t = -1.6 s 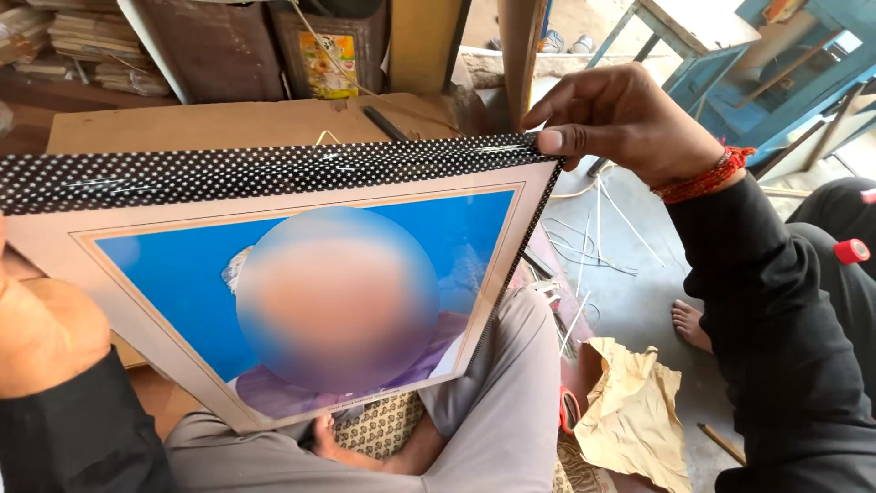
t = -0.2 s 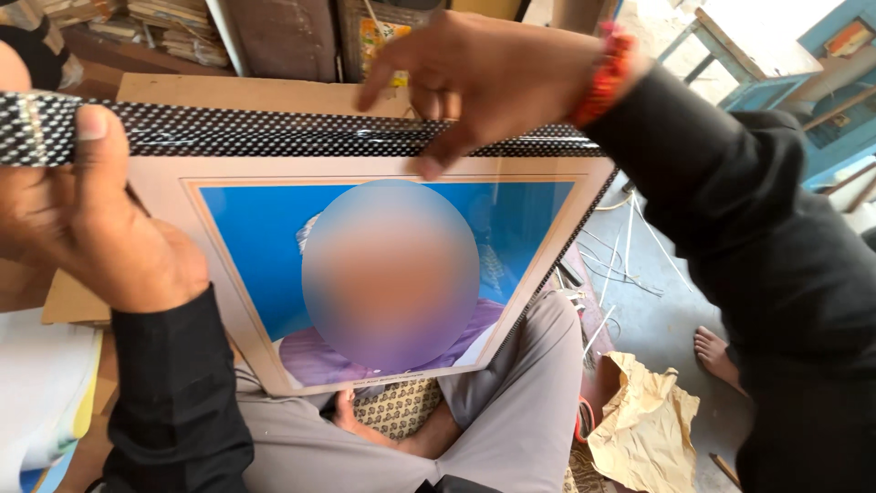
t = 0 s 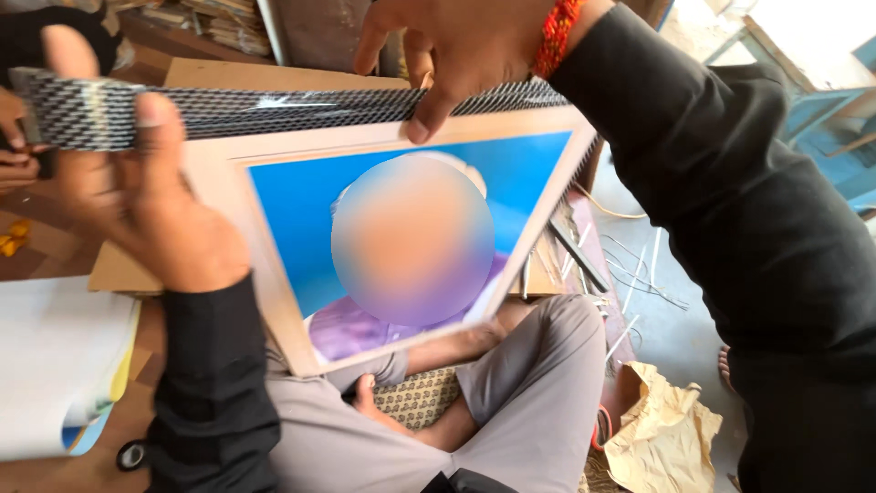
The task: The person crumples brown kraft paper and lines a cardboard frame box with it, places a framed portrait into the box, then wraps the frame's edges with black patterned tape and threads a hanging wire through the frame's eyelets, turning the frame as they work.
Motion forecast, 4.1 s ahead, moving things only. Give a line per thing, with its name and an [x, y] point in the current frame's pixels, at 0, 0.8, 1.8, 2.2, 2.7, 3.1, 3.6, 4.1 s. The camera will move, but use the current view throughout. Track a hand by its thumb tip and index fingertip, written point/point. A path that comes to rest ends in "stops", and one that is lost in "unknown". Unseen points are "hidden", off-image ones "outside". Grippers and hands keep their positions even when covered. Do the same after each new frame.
framed portrait: [404, 246] [411, 240] [454, 189] [429, 176] [444, 175] stops
roll of black polka-dot tape: [79, 112] [135, 122] [150, 39] [186, 49] [188, 45] [169, 45] stops
left hand: [168, 116]/[83, 67] [229, 114]/[122, 48] [258, 48]/outside [259, 50]/outside [251, 43]/outside [250, 63]/outside [250, 53]/outside [240, 56]/outside
right hand: [418, 144]/[367, 58] [309, 162]/[317, 111] [520, 70]/[533, 66] [497, 70]/[505, 69] [366, 126]/[312, 43] [428, 114]/[403, 47] [480, 99]/[473, 56] [370, 82]/[349, 44]

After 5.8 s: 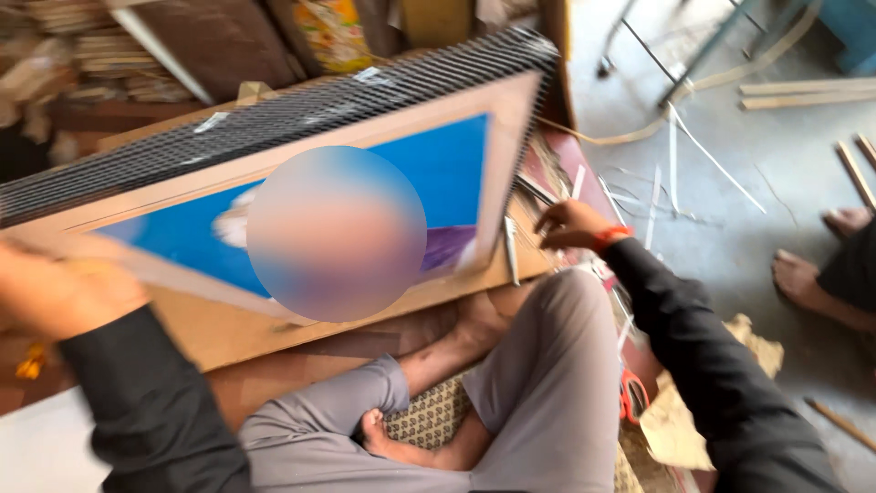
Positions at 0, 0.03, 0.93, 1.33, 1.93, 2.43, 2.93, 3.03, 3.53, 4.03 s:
framed portrait: [328, 219] [335, 219] [304, 252] [283, 275] [283, 274] [295, 272] [292, 275] [291, 274] [295, 272] [320, 270]
thin clear glass strip: hidden hidden outside [186, 56] [259, 8] [248, 14] [254, 14] [246, 14] hidden hidden
right hand: [534, 243]/[527, 230] [535, 240]/[527, 229] [385, 14]/outside [236, 143]/[196, 103] [280, 74]/[248, 20] [289, 126]/[254, 77] [291, 127]/[263, 79] [286, 127]/[251, 78] outside [517, 193]/[509, 187]

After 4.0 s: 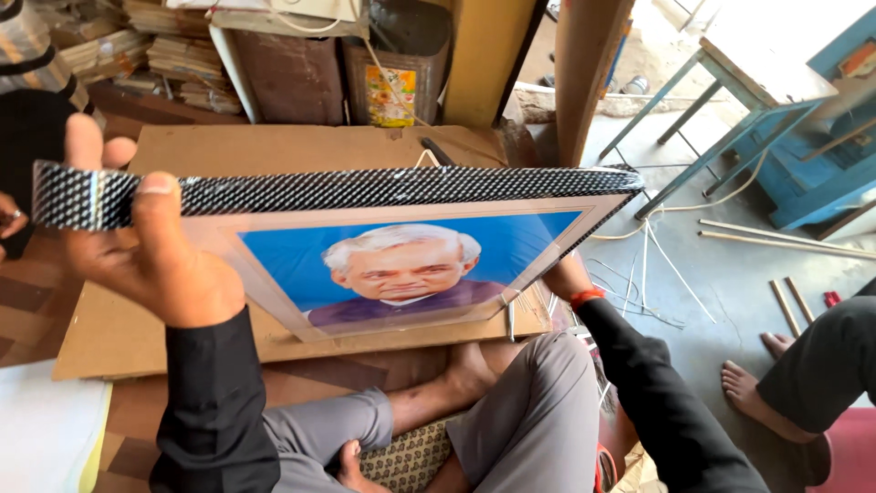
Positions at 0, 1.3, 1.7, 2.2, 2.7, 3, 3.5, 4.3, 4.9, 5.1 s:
framed portrait: [401, 263] [400, 266] [409, 266] [403, 265] [391, 268] [379, 268] [389, 263] [379, 263] [386, 267] [385, 270]
roll of black polka-dot tape: [68, 196] [73, 195] [66, 196] [68, 194] [103, 185] [121, 187] [133, 188] [108, 195] stops
left hand: [163, 190]/[86, 131] [166, 189]/[90, 135] [157, 190]/[75, 129] [157, 192]/[79, 132] [173, 175]/[109, 126] [180, 172]/[104, 132] [166, 175]/[118, 140] [209, 192]/[99, 153] [209, 192]/[93, 152] [210, 188]/[101, 146]
right hand: [530, 253]/[525, 247] [439, 211]/[450, 169] [467, 215]/[459, 180] [606, 207]/[612, 169] [399, 216]/[376, 168] [388, 203]/[391, 154] [202, 217]/[166, 165] [306, 208]/[261, 164] [413, 206]/[412, 168] [411, 204]/[407, 154]

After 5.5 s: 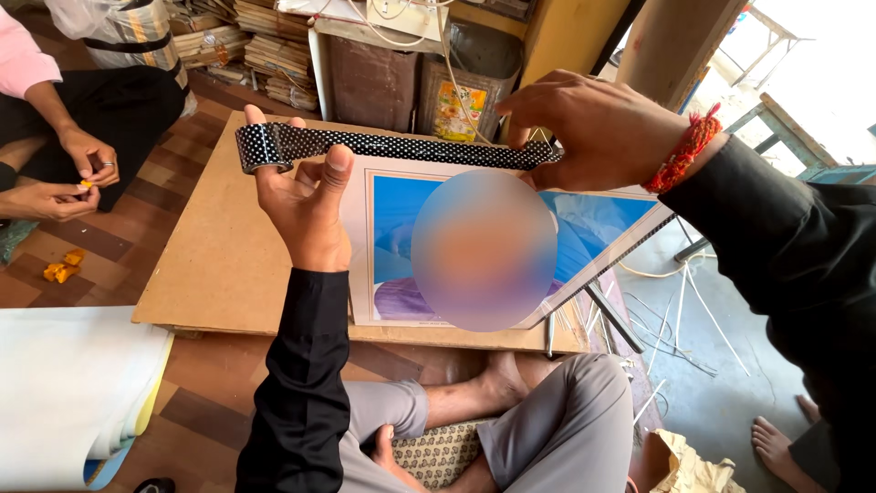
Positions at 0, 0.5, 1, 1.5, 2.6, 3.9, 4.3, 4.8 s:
framed portrait: [482, 246] [478, 248] [478, 248] [473, 245] [480, 242] [480, 276] [466, 332] [465, 317]
roll of black polka-dot tape: [260, 147] [261, 148] [259, 148] [258, 149] [260, 147] outside [199, 160] [191, 197]
left hand: [345, 155]/[253, 110] [345, 152]/[254, 109] [348, 157]/[251, 110] [348, 159]/[249, 111] [348, 156]/[255, 110] [719, 61]/[607, 28] [244, 174]/[237, 172] [279, 239]/[183, 163]
right hand: [524, 182]/[514, 144] [538, 188]/[544, 148] [532, 181]/[536, 141] [528, 179]/[543, 142] [541, 181]/[520, 142] [635, 171]/[674, 192] [629, 271]/[633, 259] [632, 269]/[634, 269]

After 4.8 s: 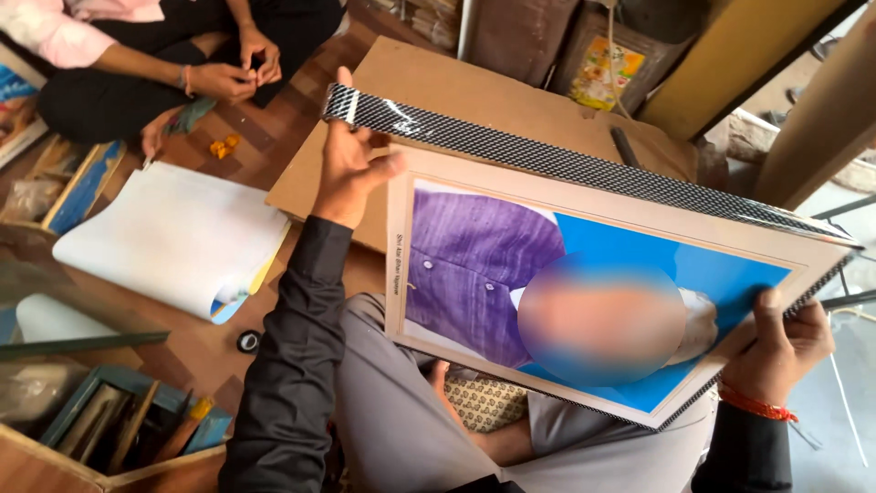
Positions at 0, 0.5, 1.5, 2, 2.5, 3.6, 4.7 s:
framed portrait: [554, 288] [567, 279] [541, 270] [542, 271] [533, 285] [534, 287] [515, 281]
roll of black polka-dot tape: [341, 104] [347, 74] [320, 97] [319, 96] [304, 109] hidden [308, 112]
left hand: [403, 161]/[340, 71] [421, 136]/[350, 49] [390, 118]/[357, 90] [386, 119]/[354, 91] [370, 136]/[321, 108] [352, 135]/[346, 142] [351, 125]/[308, 88]
right hand: [764, 296]/[767, 297] [730, 297]/[783, 279] [710, 293]/[762, 271] [713, 297]/[765, 276] [706, 303]/[759, 284] [826, 282]/[801, 226] [411, 143]/[452, 128]

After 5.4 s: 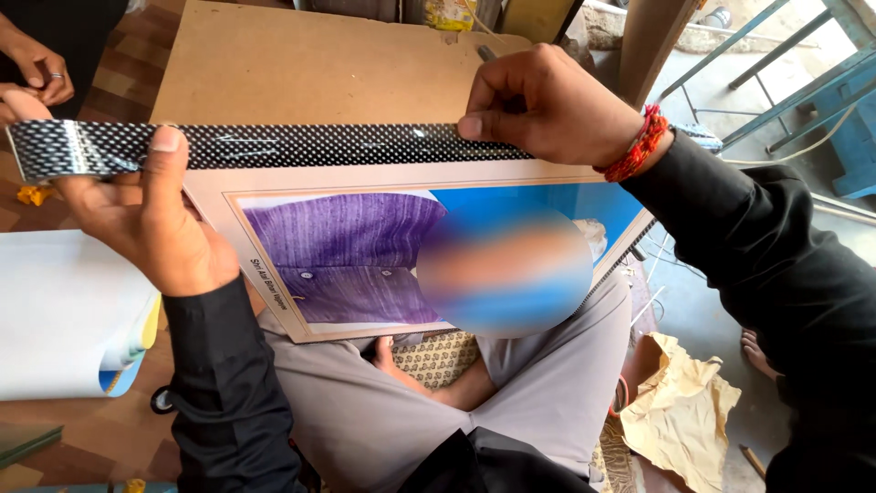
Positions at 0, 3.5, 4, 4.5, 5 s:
framed portrait: [431, 260] hidden [458, 249] [424, 239] [435, 240]
roll of black polka-dot tape: [45, 149] hidden [64, 191] [134, 179] [141, 178]
right hand: [468, 135]/[478, 126] [684, 238]/[717, 216] [379, 241]/[369, 164] [237, 188]/[210, 137] [236, 186]/[202, 161]

